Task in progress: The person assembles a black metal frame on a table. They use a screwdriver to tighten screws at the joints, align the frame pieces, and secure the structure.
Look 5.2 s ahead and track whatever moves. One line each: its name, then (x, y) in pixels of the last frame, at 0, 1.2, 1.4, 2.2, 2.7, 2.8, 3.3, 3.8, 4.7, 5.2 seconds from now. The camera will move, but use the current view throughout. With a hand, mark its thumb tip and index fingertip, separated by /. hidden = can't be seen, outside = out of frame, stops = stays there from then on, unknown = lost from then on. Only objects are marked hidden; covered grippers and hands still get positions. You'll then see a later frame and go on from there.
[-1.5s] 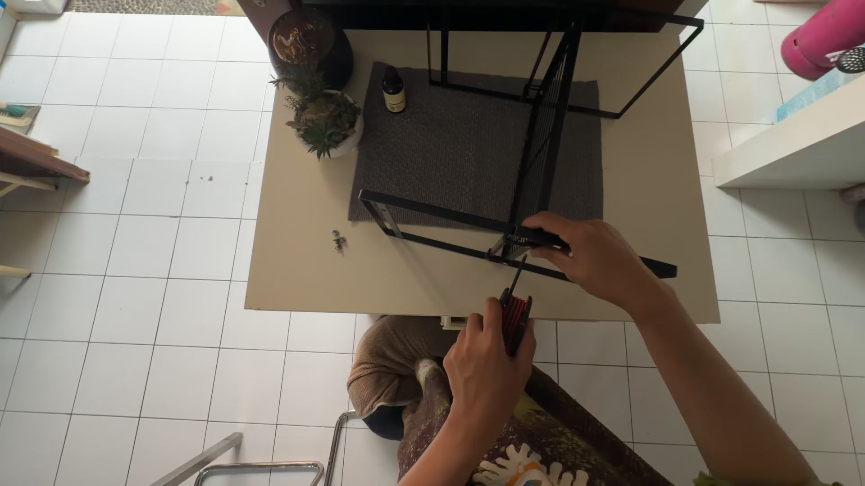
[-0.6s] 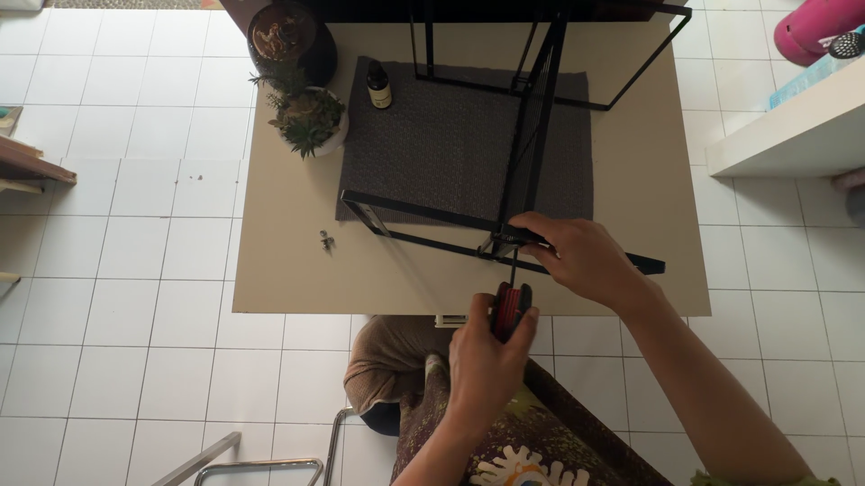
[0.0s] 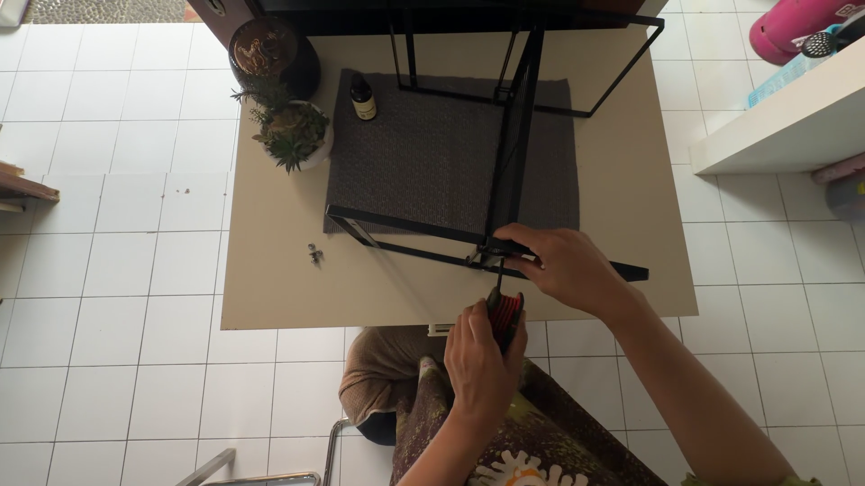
red and black folding hex key tool: (506, 316) (511, 305) (512, 305) (489, 327) (482, 328) (477, 329) (498, 331) (420, 305) (501, 304) (505, 335)
left hand: (520, 323)/(485, 304) (512, 318)/(486, 291) (511, 319)/(485, 289) (463, 295)/(508, 310) (465, 303)/(495, 314) (463, 303)/(497, 312) (499, 301)/(515, 305) (440, 309)/(435, 285) (507, 308)/(490, 278) (481, 295)/(512, 275)
right hand: (508, 267)/(502, 239) (489, 239)/(491, 229) (471, 235)/(481, 255) (470, 235)/(483, 257) (469, 235)/(479, 255) (469, 235)/(479, 255) (472, 236)/(483, 256) (469, 234)/(481, 255) (470, 233)/(482, 254) (478, 219)/(483, 247)

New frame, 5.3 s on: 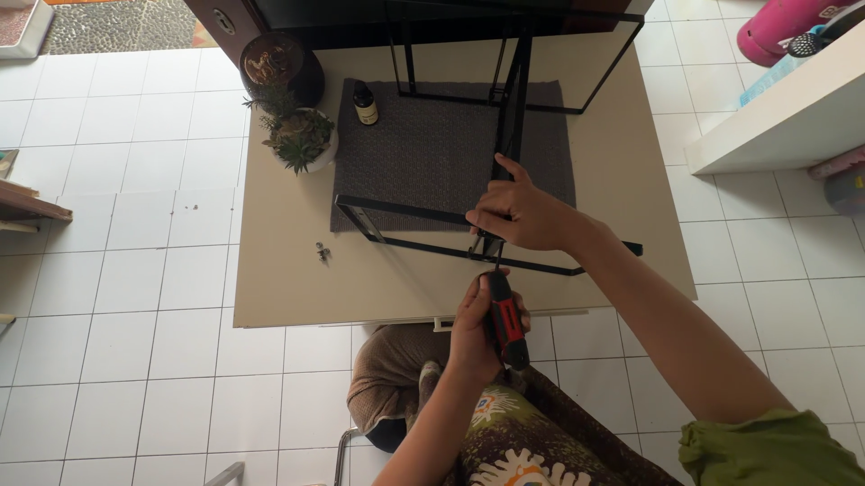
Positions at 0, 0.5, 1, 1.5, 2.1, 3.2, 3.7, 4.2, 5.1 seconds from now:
red and black folding hex key tool: (507, 320) (490, 318) (492, 312) (503, 306) (523, 296) hidden (408, 297) (423, 282) (423, 282)
left hand: (479, 277)/(506, 268) (467, 271)/(499, 289) (469, 271)/(511, 289) (528, 305)/(494, 290) (489, 274)/(508, 272) (474, 286)/(464, 285) (467, 287)/(462, 279) (482, 259)/(466, 255) (506, 245)/(512, 252)
right hand: (474, 217)/(486, 241) (490, 186)/(477, 221) (494, 185)/(481, 221) (489, 193)/(480, 223) (487, 193)/(479, 223) (467, 233)/(481, 236) stops

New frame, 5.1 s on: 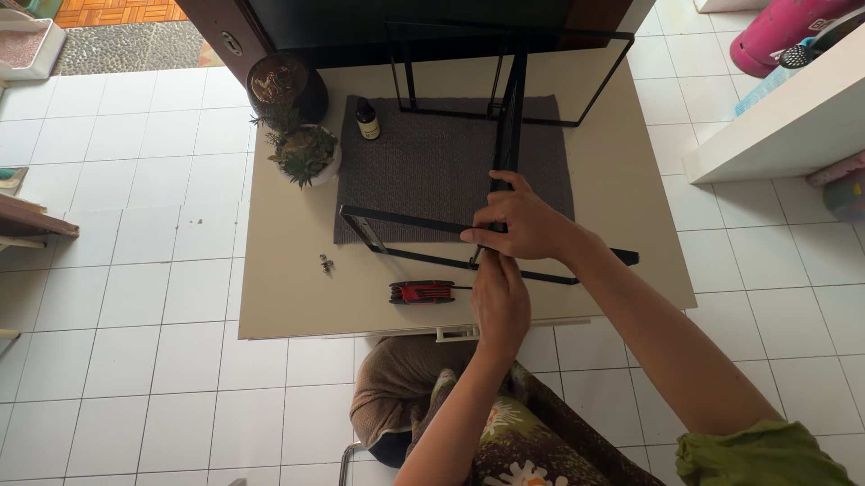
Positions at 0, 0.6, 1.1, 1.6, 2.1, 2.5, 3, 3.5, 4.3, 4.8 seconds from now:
right hand: (466, 240)/(483, 244) (466, 240)/(483, 246) (468, 241)/(485, 246) (469, 241)/(487, 244) (467, 240)/(485, 246) (468, 240)/(486, 247) (468, 240)/(483, 244) (475, 226)/(488, 250) (470, 238)/(482, 233) (517, 244)/(517, 238)

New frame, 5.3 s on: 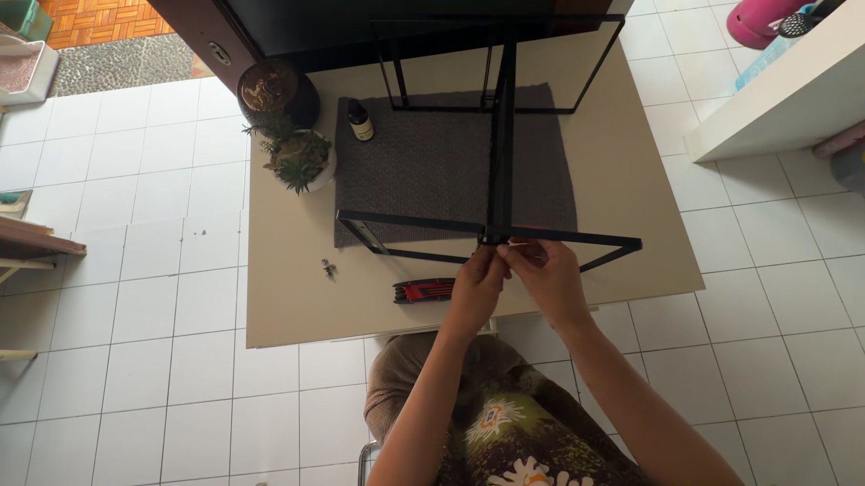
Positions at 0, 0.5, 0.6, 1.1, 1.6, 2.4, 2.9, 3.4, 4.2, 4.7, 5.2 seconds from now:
small black slotted bracket: hidden hidden hidden hidden hidden hidden (474, 235) (333, 308) (338, 296) (348, 291) (343, 289)
left hand: (501, 253)/(512, 254) (487, 268)/(485, 261) (432, 271)/(432, 261) (344, 275)/(333, 263) (476, 229)/(487, 233) (475, 226)/(477, 229) (467, 212)/(477, 210) (316, 300)/(320, 298) (319, 291)/(320, 291) (344, 295)/(337, 291) (448, 296)/(443, 268)
right hand: (503, 249)/(507, 240) (508, 251)/(511, 244) (508, 251)/(512, 248) (507, 252)/(509, 251) (508, 248)/(512, 247) (501, 252)/(503, 249) (475, 258)/(477, 249) (484, 311)/(481, 298) (437, 307)/(436, 293) (447, 304)/(447, 282) (508, 274)/(510, 261)

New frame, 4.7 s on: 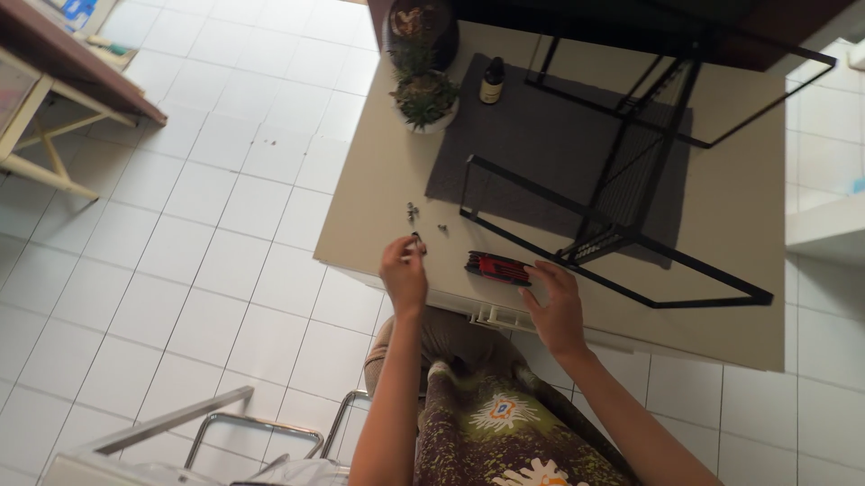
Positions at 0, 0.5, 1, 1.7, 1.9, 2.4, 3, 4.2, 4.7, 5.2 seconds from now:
red and black folding hex key tool: (499, 269) (521, 272) (545, 306) (545, 314) (547, 314) (552, 312) (551, 314) (544, 311) (554, 321) (552, 315)
left hand: (424, 244)/(417, 237) (520, 282)/(526, 254) (560, 304)/(545, 304) (555, 298)/(550, 309) (550, 293)/(550, 305) (556, 292)/(553, 302) (545, 290)/(554, 302) (541, 327)/(534, 324) (543, 318)/(548, 327) (533, 302)/(539, 309)
right hand: (520, 290)/(528, 268) (588, 284)/(596, 271) (595, 259)/(610, 236) (592, 232)/(598, 206) (592, 230)/(596, 218) (589, 227)/(594, 220) (587, 230)/(592, 224) (590, 233)/(595, 229) stops

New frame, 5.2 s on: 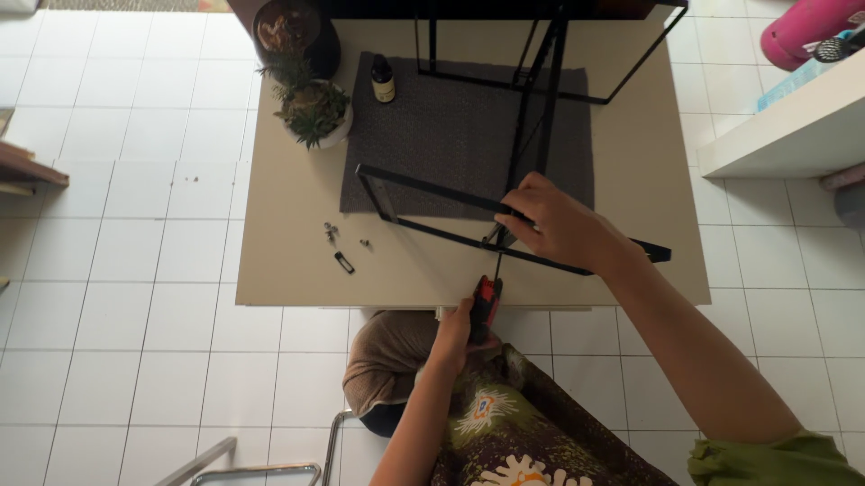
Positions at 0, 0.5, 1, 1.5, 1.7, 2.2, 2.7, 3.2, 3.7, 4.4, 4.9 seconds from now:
red and black folding hex key tool: (484, 306) (491, 300) (491, 312) (435, 270) (423, 265) stops
left hand: (471, 293)/(479, 297) (492, 306)/(480, 308) (477, 308)/(494, 322) (416, 273)/(422, 259) (412, 264)/(406, 247) (501, 253)/(497, 258) (499, 254)/(499, 260) (487, 257)/(503, 259) (495, 253)/(502, 258) stops

